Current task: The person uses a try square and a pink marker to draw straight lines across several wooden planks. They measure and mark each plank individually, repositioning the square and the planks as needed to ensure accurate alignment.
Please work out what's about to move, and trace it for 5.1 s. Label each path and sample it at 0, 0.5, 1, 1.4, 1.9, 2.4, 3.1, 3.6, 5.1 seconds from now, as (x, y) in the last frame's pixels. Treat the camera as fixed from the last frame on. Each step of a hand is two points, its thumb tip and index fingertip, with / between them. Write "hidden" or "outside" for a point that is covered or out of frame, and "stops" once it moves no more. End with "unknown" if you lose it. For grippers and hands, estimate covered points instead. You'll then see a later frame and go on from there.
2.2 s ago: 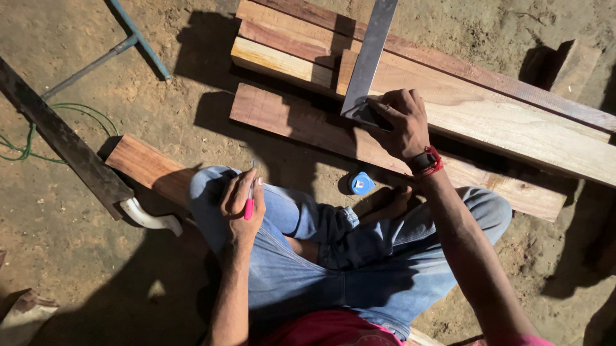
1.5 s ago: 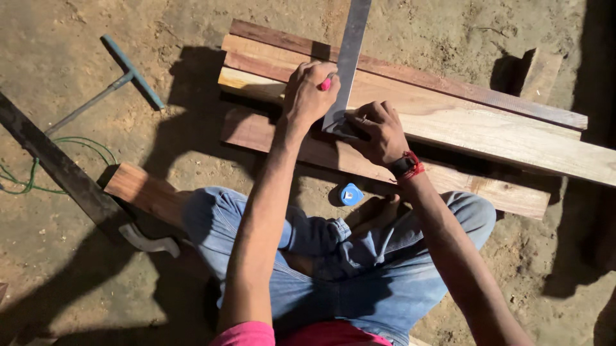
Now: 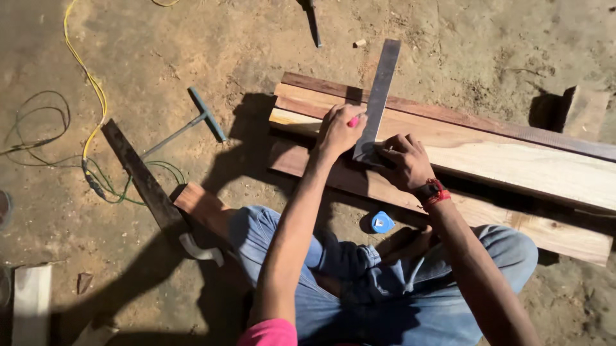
metal try square: (378, 101) (375, 117) (380, 156) (325, 163) (341, 205) (350, 139) (356, 130) (395, 135) (453, 140)
pink marker pen: (355, 121) (327, 200) (366, 235) (331, 227) (336, 246) (353, 179) (555, 197) (488, 177) (536, 206)
pale wooden plank with notched ends: (525, 165) (525, 165) (525, 165) (454, 147) (406, 135) (364, 137) (357, 130) (326, 127) (318, 126)
left hand: (369, 111)/(367, 105) (349, 194)/(348, 182) (384, 238)/(377, 217) (350, 230)/(336, 214) (356, 243)/(347, 234) (361, 213)/(357, 185) (364, 204)/(358, 176) (376, 196)/(383, 173) (403, 196)/(423, 177)
right hand: (376, 167)/(376, 150) (376, 176)/(383, 153) (423, 182)/(431, 157) (386, 141)/(393, 119) (388, 150)/(395, 128) (348, 243)/(351, 219) (542, 184)/(544, 195) (475, 169)/(482, 172) (550, 189)/(537, 183)

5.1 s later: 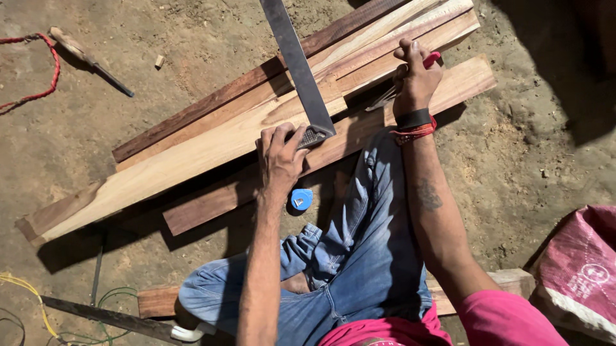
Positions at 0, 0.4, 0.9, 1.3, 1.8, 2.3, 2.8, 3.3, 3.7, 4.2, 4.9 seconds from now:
pink marker pen: (420, 65) (423, 67) (347, 89) (365, 120) (345, 92) (354, 95) (336, 74) (326, 36) (345, 76) (368, 125) (419, 114)
right hand: (416, 43)/(406, 44) (434, 44)/(411, 44) (336, 88)/(331, 77) (351, 117)/(349, 115) (336, 94)/(329, 89) (348, 106)/(350, 107) (331, 91)/(339, 91) (324, 53)/(323, 53) (337, 74)/(325, 66) (359, 129)/(351, 122) (409, 109)/(405, 106)

